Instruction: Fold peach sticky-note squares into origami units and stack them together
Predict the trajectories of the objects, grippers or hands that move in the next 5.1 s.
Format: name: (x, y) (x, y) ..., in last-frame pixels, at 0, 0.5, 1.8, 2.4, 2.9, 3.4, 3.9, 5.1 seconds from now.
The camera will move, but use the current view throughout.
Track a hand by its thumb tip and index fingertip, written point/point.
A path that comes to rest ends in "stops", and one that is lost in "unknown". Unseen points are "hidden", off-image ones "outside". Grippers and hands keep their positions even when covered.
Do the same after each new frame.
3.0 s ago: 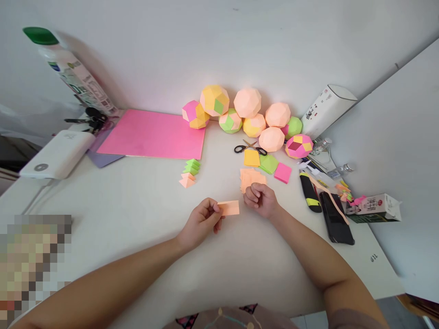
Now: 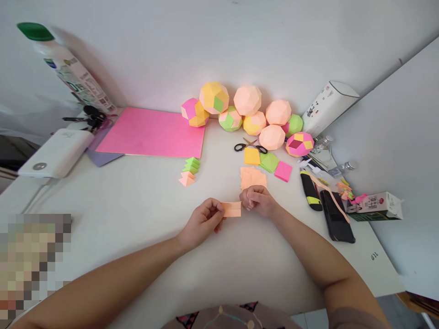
left hand: (223, 210)/(220, 213) (223, 209)/(219, 212) (228, 211)/(225, 217) (230, 218)/(235, 206) (229, 215)/(237, 205) (230, 215)/(240, 209) (230, 216)/(240, 212) (228, 211)/(229, 205)
right hand: (247, 196)/(254, 205) (245, 202)/(240, 196) (235, 212)/(238, 214) (234, 215)/(238, 217) (234, 217)/(236, 216) (234, 215)/(238, 208) (233, 214)/(236, 210) (234, 209)/(233, 204)

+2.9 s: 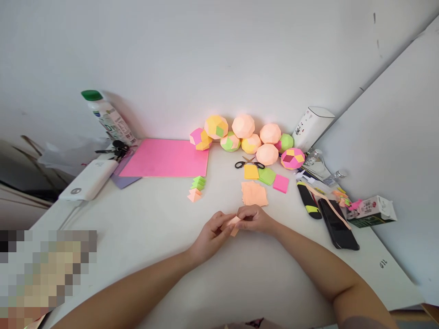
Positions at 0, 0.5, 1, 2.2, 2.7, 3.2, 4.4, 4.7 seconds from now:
left hand: (233, 225)/(239, 216) (233, 224)/(242, 220) (233, 226)/(242, 223) (231, 221)/(232, 217) (233, 221)/(234, 222) (232, 220)/(230, 225) stops
right hand: (236, 226)/(239, 226) (236, 225)/(240, 218) (236, 224)/(239, 221) (236, 219)/(236, 215) (235, 220)/(234, 220) stops

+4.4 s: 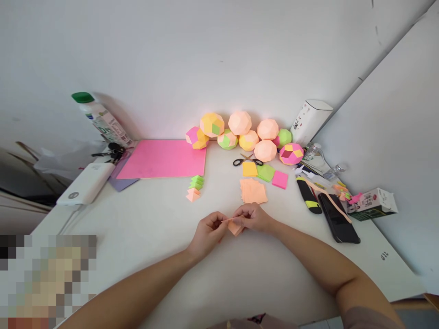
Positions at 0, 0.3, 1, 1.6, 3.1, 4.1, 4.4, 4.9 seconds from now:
left hand: (230, 220)/(227, 227) (230, 220)/(229, 226) (225, 220)/(222, 224) (222, 216)/(221, 221) (227, 224)/(231, 209) (229, 224)/(232, 209) (230, 224)/(237, 213) (231, 224)/(240, 219)
right hand: (234, 220)/(234, 221) (233, 221)/(234, 222) (237, 215)/(238, 216) (236, 212)/(240, 214) (233, 223)/(235, 224) (234, 219)/(239, 225) (235, 219)/(236, 221) (235, 219)/(236, 216)

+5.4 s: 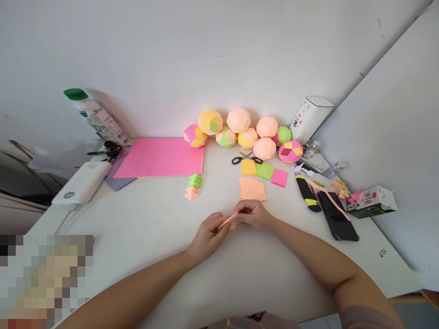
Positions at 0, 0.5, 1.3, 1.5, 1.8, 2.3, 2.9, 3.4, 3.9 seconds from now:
left hand: (229, 223)/(236, 226) (229, 223)/(235, 228) (229, 223)/(236, 225) (229, 222)/(235, 226) (229, 221)/(233, 223) (228, 219)/(230, 221) (227, 218)/(227, 226) (226, 218)/(227, 222) (226, 217)/(228, 219)
right hand: (234, 219)/(236, 217) (235, 220)/(237, 218) (236, 216)/(237, 216) (239, 210)/(235, 213) (235, 214)/(236, 215) stops

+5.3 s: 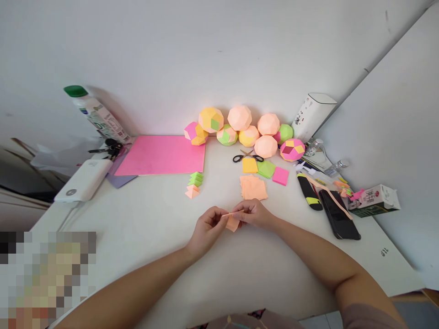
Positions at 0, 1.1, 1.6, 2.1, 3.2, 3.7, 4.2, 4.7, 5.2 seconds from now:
folded peach sticky note: (233, 221) (234, 226) (231, 223) (228, 221) (233, 213) (234, 215) (230, 223) (229, 209) (230, 216)
left hand: (227, 216)/(228, 218) (230, 221)/(228, 227) (227, 219)/(225, 224) (225, 217)/(224, 222) (224, 212)/(226, 213) (227, 213)/(226, 216) (228, 212)/(227, 214) (228, 212)/(219, 215) (229, 221)/(232, 211)

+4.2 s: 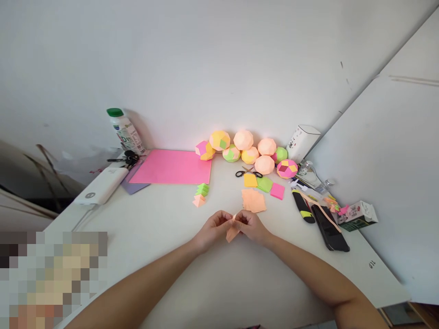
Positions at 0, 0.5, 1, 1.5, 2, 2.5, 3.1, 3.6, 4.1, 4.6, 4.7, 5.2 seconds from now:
folded peach sticky note: (233, 229) (232, 217) (233, 223) (233, 220) (233, 220) (232, 222) (231, 223) (231, 223) (231, 223) (229, 224) (231, 222) (233, 225)
left hand: (232, 218)/(231, 221) (232, 219)/(223, 222) (232, 227)/(235, 218) (231, 224)/(236, 217) (233, 224)/(237, 228) (234, 226)/(239, 223) (234, 225)/(240, 226) (234, 225)/(239, 228) (235, 225)/(236, 235) (233, 224)/(236, 228) (233, 223)/(234, 228) (232, 221)/(230, 227)
right hand: (232, 222)/(237, 224) (236, 218)/(237, 222) (234, 227)/(238, 228) (236, 221)/(241, 224) (236, 221)/(240, 219) (236, 221)/(237, 221) (236, 222)/(239, 221) (237, 220)/(240, 221) (237, 220)/(240, 221) (238, 218)/(237, 220) (239, 216)/(239, 219) (235, 220)/(236, 222)

